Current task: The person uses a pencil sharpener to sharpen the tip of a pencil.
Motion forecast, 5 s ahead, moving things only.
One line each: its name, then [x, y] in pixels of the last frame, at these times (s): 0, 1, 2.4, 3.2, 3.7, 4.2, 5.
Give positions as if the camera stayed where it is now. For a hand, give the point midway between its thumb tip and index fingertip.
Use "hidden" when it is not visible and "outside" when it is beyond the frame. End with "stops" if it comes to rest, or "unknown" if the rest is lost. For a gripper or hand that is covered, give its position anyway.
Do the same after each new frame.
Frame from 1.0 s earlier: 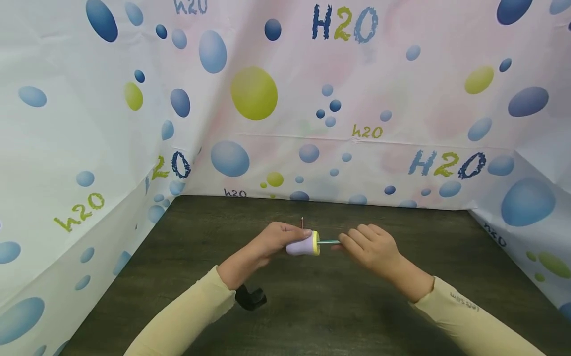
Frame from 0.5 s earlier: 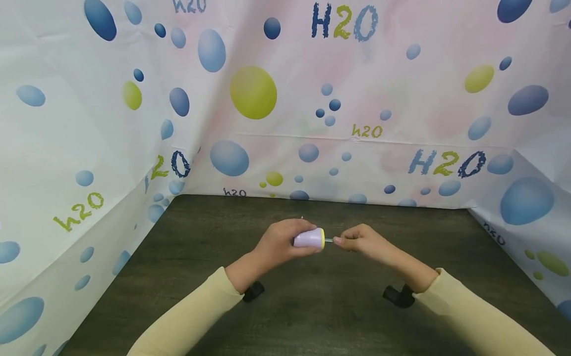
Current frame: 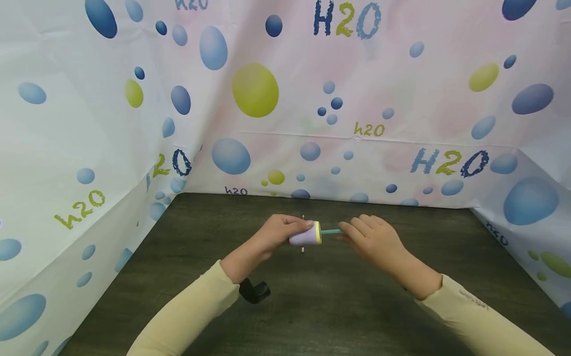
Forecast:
purple pencil sharpener with yellow lid: [306, 234] [307, 234] [310, 241] [314, 250] [310, 241] [314, 245] [312, 248]
teal pencil: [338, 231] [338, 232] [337, 238] [338, 252] [338, 237] [339, 240] [341, 245]
left hand: [312, 229] [313, 232] [314, 234] [320, 250] [314, 235] [323, 248] [317, 241]
right hand: [338, 232] [336, 237] [339, 235] [336, 258] [338, 237] unknown

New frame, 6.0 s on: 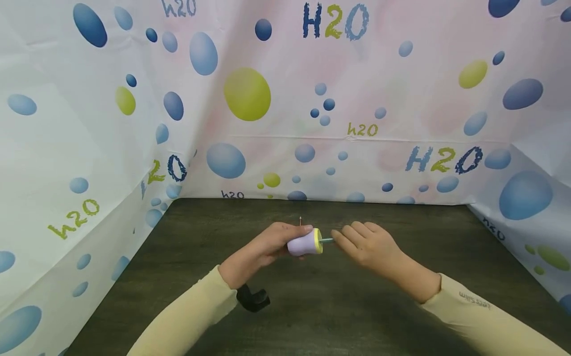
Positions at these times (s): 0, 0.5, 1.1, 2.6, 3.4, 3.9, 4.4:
purple pencil sharpener with yellow lid: [305, 243] [310, 250] [303, 243] [291, 234] [286, 238] [277, 232] [275, 234]
teal pencil: [333, 239] [333, 252] [332, 239] [336, 240] [348, 246] [351, 240] [357, 236]
left hand: [311, 237] [317, 253] [308, 237] [297, 237] [293, 239] [284, 234] [283, 236]
right hand: [334, 236] [333, 261] [333, 238] [337, 246] [349, 254] [348, 246] [352, 239]

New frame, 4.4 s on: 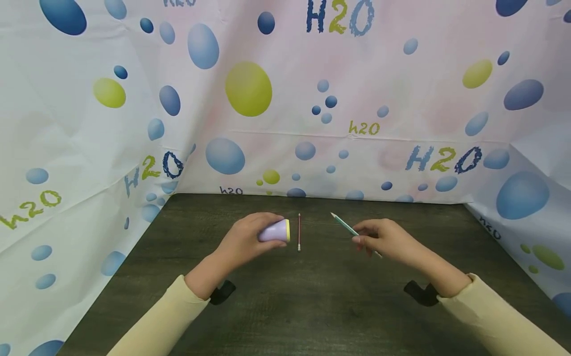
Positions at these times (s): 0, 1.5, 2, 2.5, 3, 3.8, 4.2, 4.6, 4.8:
teal pencil: [356, 234] [349, 214] [342, 215] [335, 217] [329, 222] [329, 234] stops
right hand: [351, 237] [343, 212] [337, 211] [332, 216] [328, 222] [327, 233] stops

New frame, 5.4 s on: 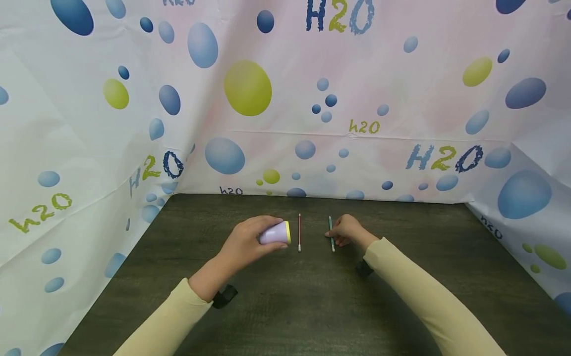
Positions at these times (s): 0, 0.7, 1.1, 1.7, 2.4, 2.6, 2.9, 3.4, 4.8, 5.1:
purple pencil sharpener with yellow lid: [276, 233] [274, 234] [274, 234] [273, 234] [272, 234] [272, 234] [271, 232] [265, 231] [269, 222] [269, 222]
left hand: [283, 235] [281, 236] [281, 235] [280, 236] [279, 236] [279, 235] [278, 234] [273, 230] [275, 224] [275, 224]
right hand: [328, 237] [330, 233] [334, 229] [340, 234] [329, 239] [324, 236] [316, 233] [308, 232] [298, 232] [298, 232]

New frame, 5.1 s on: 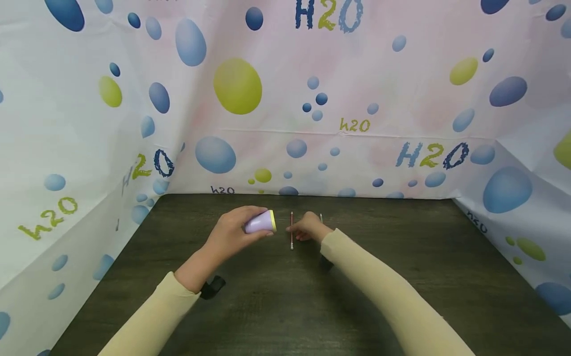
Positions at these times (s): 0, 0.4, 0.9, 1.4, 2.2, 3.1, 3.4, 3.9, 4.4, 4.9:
purple pencil sharpener with yellow lid: [260, 222] [262, 225] [259, 224] [257, 222] [258, 219] [257, 220] [257, 220] [261, 221] [268, 226] [274, 229]
red pencil: [292, 230] [293, 231] [294, 227] [293, 224] [294, 219] [309, 220] [314, 220] [322, 230] [326, 237] [319, 242]
left hand: [267, 224] [267, 226] [265, 225] [264, 223] [265, 220] [263, 221] [264, 221] [268, 222] [274, 226] [282, 230]
right hand: [290, 231] [290, 234] [292, 231] [292, 226] [294, 218] [308, 219] [314, 221] [323, 231] [327, 240] [321, 244]

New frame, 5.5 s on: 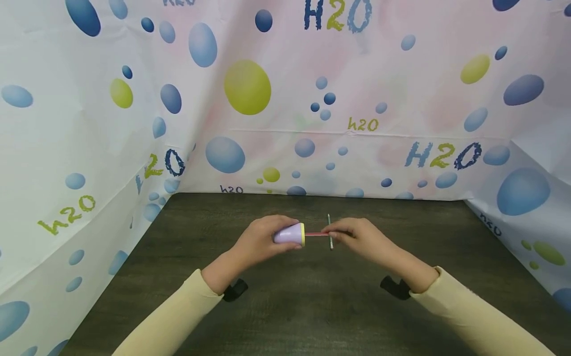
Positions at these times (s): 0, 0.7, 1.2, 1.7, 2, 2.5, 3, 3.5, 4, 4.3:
purple pencil sharpener with yellow lid: [290, 234] [293, 236] [293, 235] [295, 235] [300, 238] [296, 232] [303, 245] [298, 233] [303, 240] [296, 228]
red pencil: [324, 234] [326, 236] [324, 237] [325, 236] [327, 239] [328, 231] [326, 246] [330, 233] [329, 242] [328, 226]
left hand: [298, 236] [301, 238] [302, 236] [304, 234] [308, 241] [304, 231] [309, 246] [307, 232] [311, 241] [306, 227]
right hand: [326, 235] [328, 237] [323, 238] [326, 234] [324, 245] [329, 233] [331, 251] [332, 232] [330, 246] [328, 230]

